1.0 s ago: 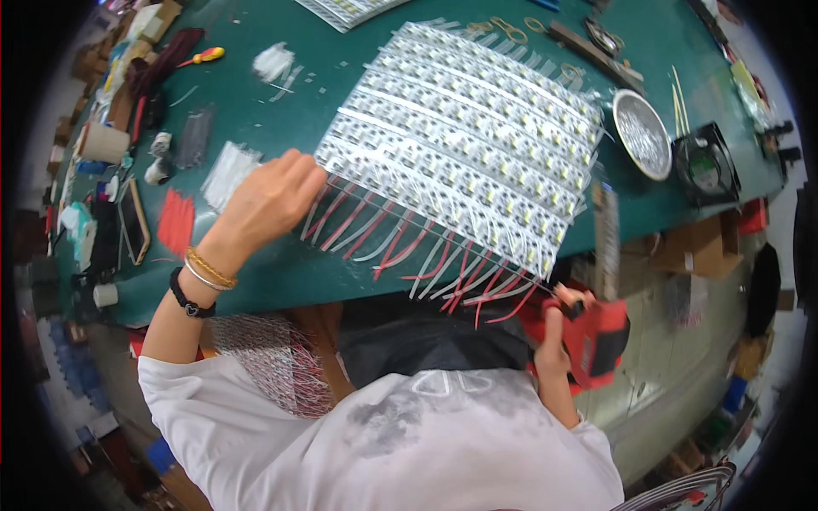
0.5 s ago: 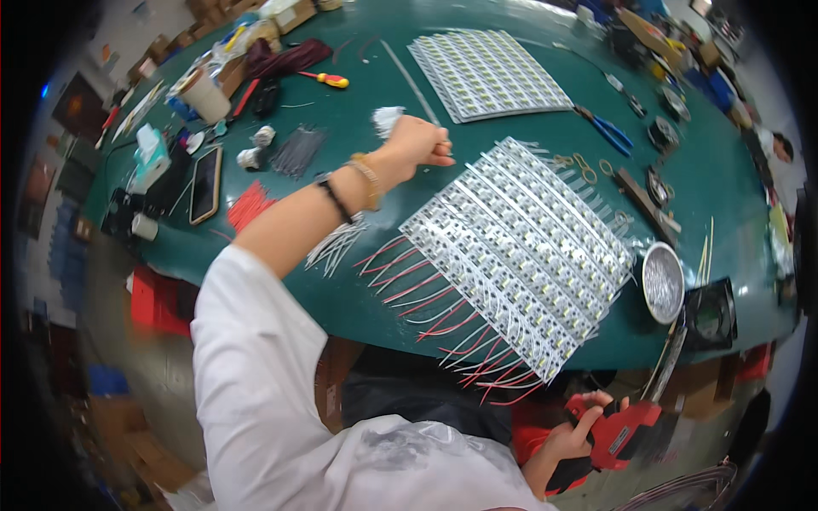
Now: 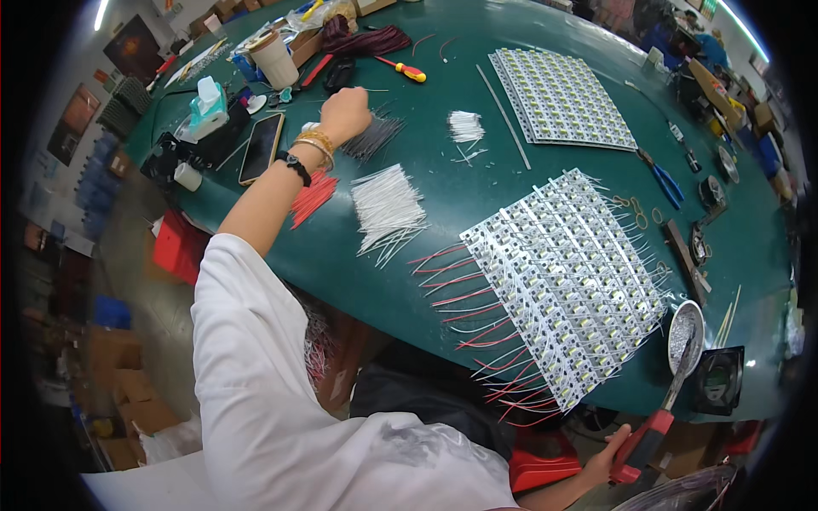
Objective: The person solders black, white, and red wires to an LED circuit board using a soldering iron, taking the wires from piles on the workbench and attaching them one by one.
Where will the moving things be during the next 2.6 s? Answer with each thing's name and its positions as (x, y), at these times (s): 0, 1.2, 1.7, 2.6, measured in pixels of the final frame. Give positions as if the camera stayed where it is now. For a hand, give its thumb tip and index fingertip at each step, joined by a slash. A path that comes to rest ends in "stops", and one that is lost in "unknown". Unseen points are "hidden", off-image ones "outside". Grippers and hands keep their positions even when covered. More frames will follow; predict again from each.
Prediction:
red soldering gun: (652, 428) (623, 302) (599, 316) (579, 338)
short black wires: hidden (470, 198) (458, 241) (466, 241)
left hand: (370, 110)/(364, 109) (466, 201)/(451, 202) (479, 234)/(468, 239) (483, 235)/(468, 238)
right hand: (627, 431)/(627, 430) (584, 353)/(605, 314) (589, 349)/(588, 330) (557, 372)/(570, 358)

